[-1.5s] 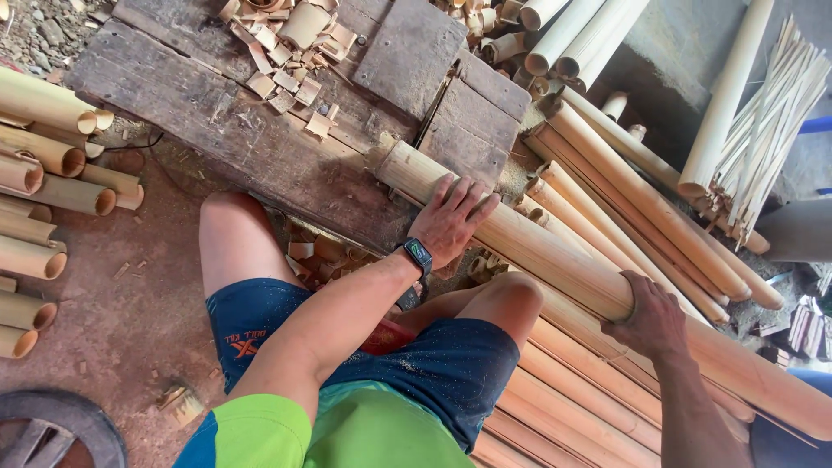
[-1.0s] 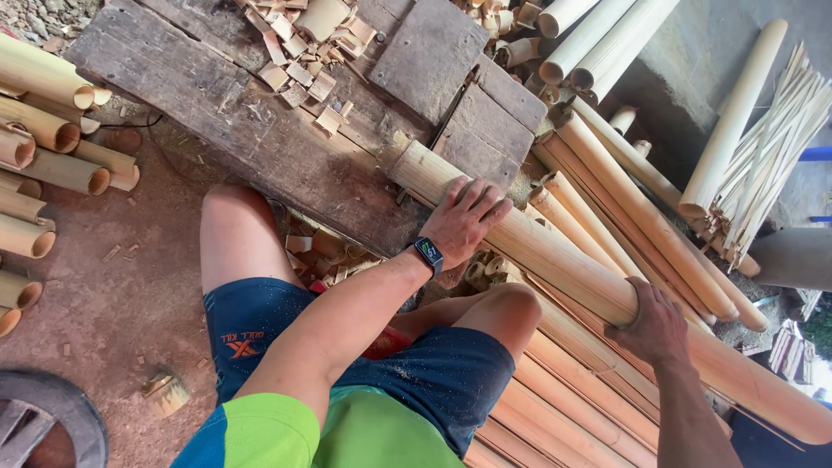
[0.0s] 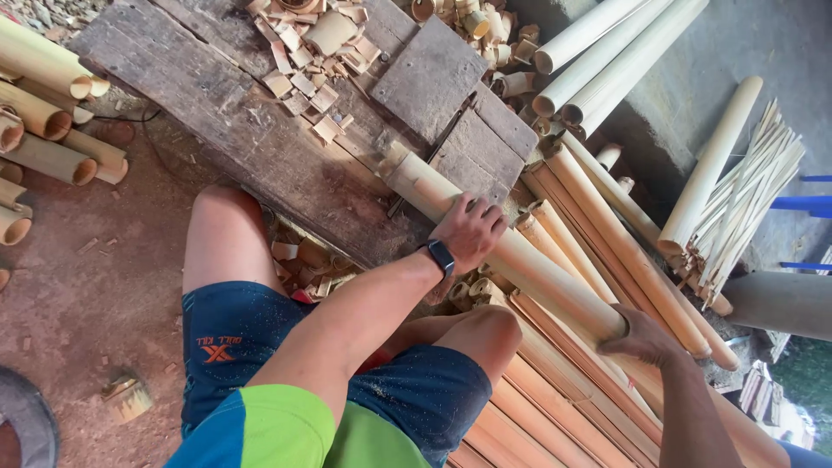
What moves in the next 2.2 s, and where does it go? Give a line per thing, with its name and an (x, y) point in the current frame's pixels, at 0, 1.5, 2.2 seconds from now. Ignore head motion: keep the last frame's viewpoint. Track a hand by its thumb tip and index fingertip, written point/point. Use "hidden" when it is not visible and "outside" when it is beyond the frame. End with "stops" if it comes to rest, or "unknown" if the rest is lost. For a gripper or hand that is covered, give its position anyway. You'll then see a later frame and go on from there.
left hand: (487, 236)/(500, 213) (478, 272)/(499, 223) (474, 273)/(489, 216)
right hand: (598, 352)/(602, 309) (590, 354)/(609, 323) (593, 359)/(600, 328)

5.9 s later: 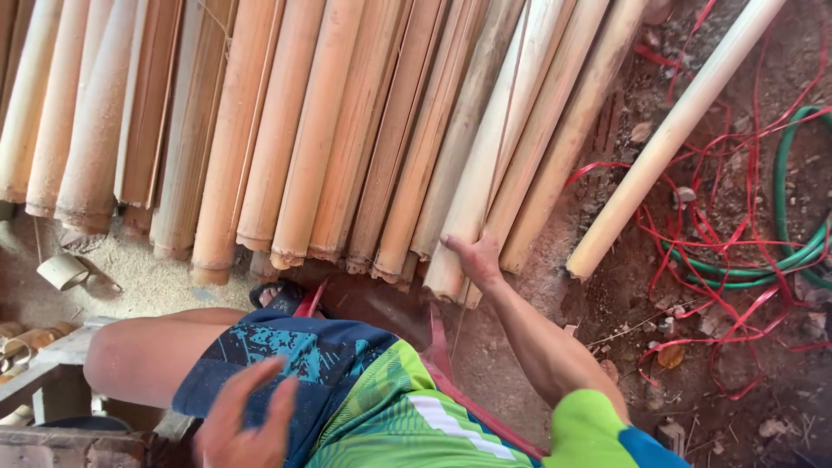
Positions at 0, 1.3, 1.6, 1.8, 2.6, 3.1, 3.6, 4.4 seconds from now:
tan bamboo pole with dark marks: (501, 130) (243, 280) (220, 275) (127, 332) outside outside outside outside
thin bamboo measuring strip: (508, 110) (230, 274) (207, 271) (104, 331) outside outside outside outside
right hand: (444, 237)/(459, 225) (261, 261)/(235, 237) (267, 249)/(196, 213) (223, 233)/(146, 215) (58, 279)/outside (53, 302)/outside (66, 302)/outside (63, 303)/outside

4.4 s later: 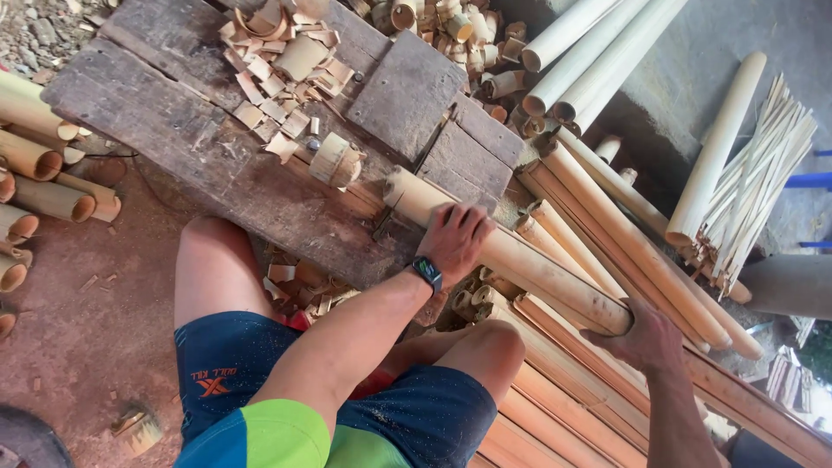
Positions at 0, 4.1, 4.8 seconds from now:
tan bamboo pole with dark marks: (591, 309) outside (542, 349)
thin bamboo measuring strip: (585, 290) hidden (534, 347)
short bamboo ring offcut: (335, 161) (399, 109) hidden
left hand: (475, 236)/(489, 218) (385, 105)/(384, 92) (496, 230)/(504, 207)
right hand: (582, 338)/(615, 310) outside (538, 412)/(589, 345)

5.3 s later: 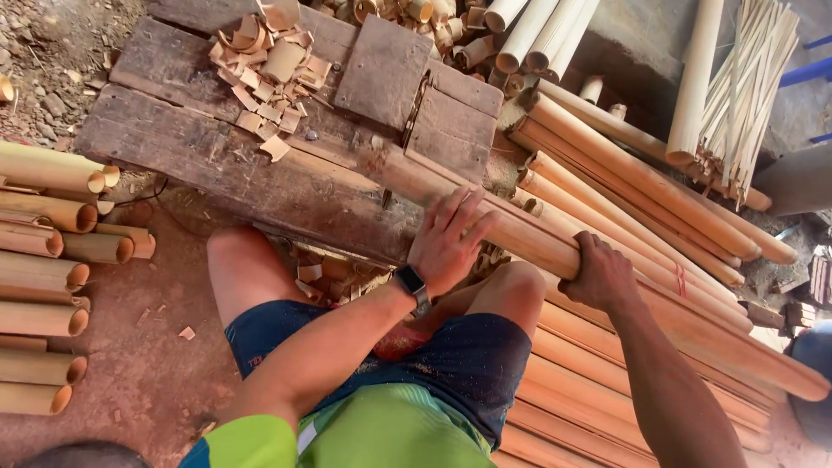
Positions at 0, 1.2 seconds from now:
left hand: (479, 249)/(485, 214) (477, 241)/(484, 197)

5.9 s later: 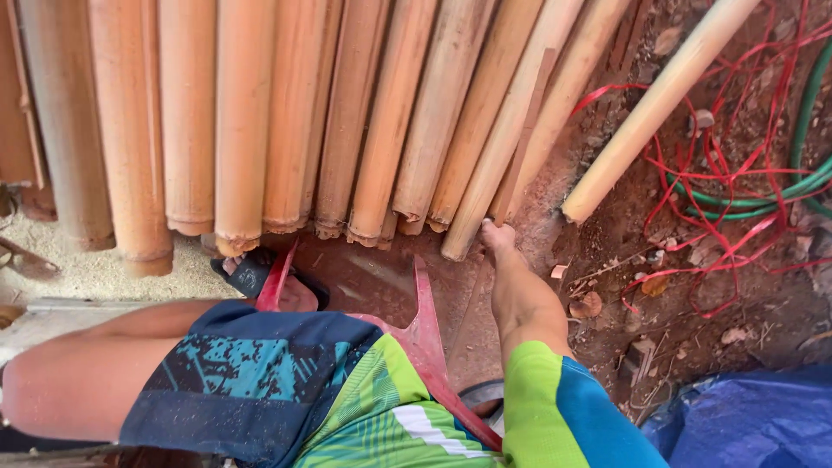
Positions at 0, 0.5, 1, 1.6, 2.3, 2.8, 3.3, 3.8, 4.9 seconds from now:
pale yellow bamboo pole: (666, 97) (666, 97) (665, 66) (485, 281) outside outside outside outside outside
thin bamboo measuring strip: (526, 133) (576, 236) (513, 235) (345, 231) outside outside outside outside hidden
right hand: (488, 217)/(488, 221) (554, 235)/(553, 238) (526, 197)/(521, 211) (443, 344)/(466, 324) outside outside outside outside outside

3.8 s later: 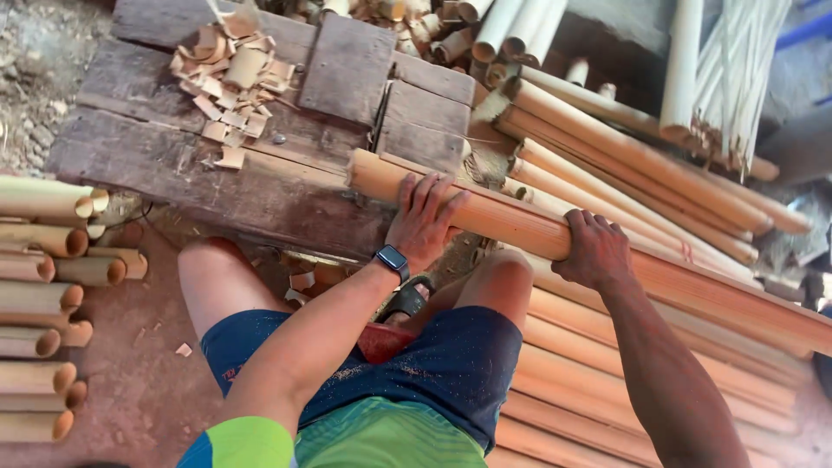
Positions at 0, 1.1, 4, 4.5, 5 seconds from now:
pale yellow bamboo pole: (572, 243) (567, 228) (477, 254) (471, 249) (466, 245)
thin bamboo measuring strip: (559, 224) hidden hidden hidden (446, 251)
left hand: (456, 228)/(465, 189) (464, 231)/(453, 180) (405, 252)/(383, 245) (493, 206)/(483, 111) (413, 189)/(433, 161)

